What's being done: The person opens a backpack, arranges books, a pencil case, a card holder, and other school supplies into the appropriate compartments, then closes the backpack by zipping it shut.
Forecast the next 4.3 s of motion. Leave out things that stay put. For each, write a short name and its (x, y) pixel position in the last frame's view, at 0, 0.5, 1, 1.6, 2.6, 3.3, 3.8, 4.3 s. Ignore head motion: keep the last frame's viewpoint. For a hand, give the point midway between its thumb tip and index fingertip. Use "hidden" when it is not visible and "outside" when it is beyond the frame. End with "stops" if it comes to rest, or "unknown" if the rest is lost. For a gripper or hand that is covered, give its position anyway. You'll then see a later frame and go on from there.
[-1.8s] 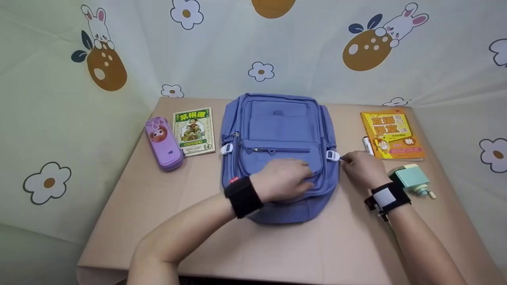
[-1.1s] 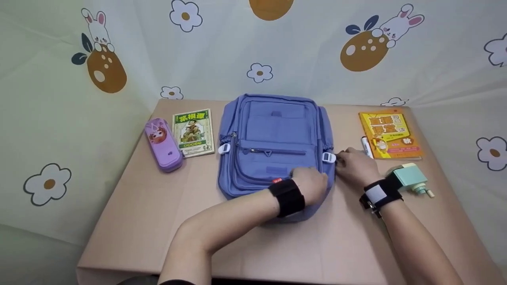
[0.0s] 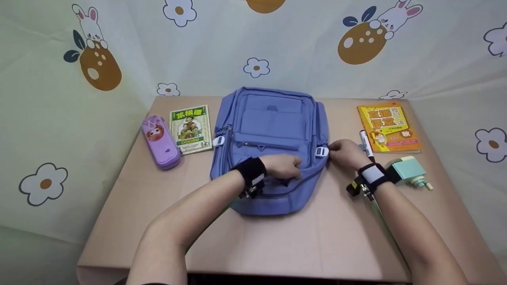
left hand: (295, 178) (319, 176) unknown
right hand: (325, 153) (325, 154) (324, 156) (329, 152) (326, 154) (328, 159) (329, 163) (327, 168)

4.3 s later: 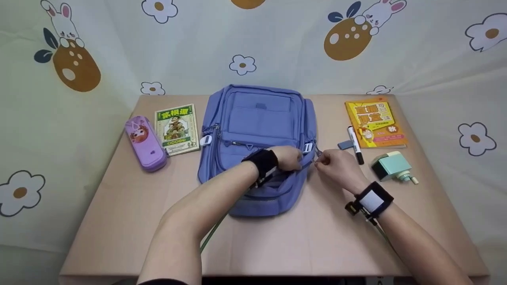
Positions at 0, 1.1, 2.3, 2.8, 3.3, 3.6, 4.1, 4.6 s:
left hand: (293, 168) (287, 182) (286, 183) (269, 194) (272, 185) (273, 177) stops
right hand: (314, 166) (318, 170) (309, 188) (310, 184) (318, 177) (321, 175) (315, 184) (300, 189)

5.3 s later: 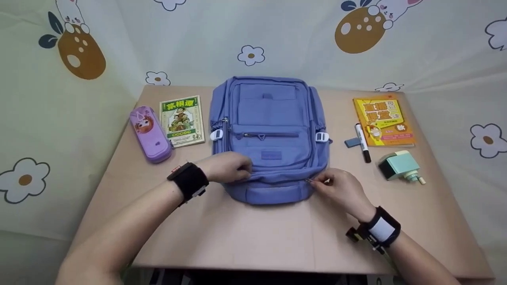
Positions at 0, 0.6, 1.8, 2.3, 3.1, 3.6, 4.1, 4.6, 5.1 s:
left hand: (245, 180) (249, 176) (248, 177) (249, 177) (260, 192) (252, 188) (233, 187) (237, 189) (238, 189)
right hand: (309, 186) (306, 186) (284, 180) (285, 179) (284, 177) (284, 177) (287, 177) (281, 180) (256, 180)

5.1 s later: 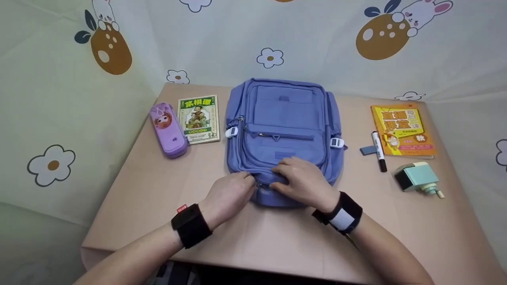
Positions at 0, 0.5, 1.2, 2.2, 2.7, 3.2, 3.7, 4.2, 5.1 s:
left hand: (251, 188) (244, 188) (228, 181) (226, 183) (217, 169) (217, 164) (217, 162) (218, 146) (223, 132)
right hand: (268, 181) (269, 181) (270, 181) (250, 178) (250, 179) (246, 181) (244, 179) (244, 176) (248, 178)

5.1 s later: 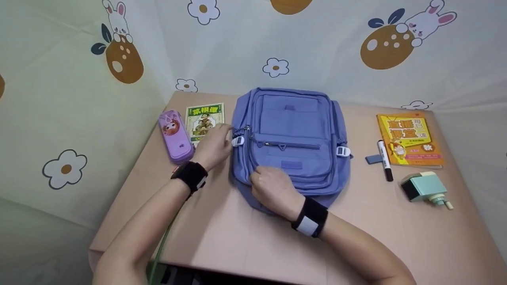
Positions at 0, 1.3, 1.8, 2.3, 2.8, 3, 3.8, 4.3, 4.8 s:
left hand: (229, 139) (252, 158) (266, 148) (262, 138) (262, 137) (261, 134) (263, 137) stops
right hand: (252, 185) (325, 170) (335, 139) (336, 137) (341, 141) (372, 131) (427, 158) (424, 161) (423, 161)

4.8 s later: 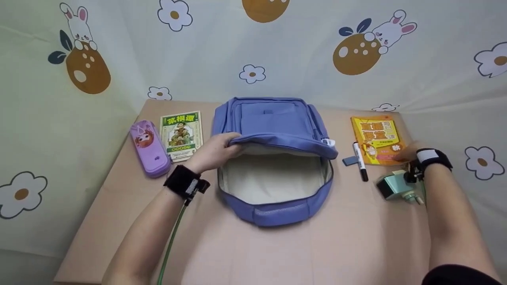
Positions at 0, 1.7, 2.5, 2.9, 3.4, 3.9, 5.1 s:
orange and yellow book: (379, 141) hidden hidden (363, 132) (372, 112) (330, 149) (292, 162)

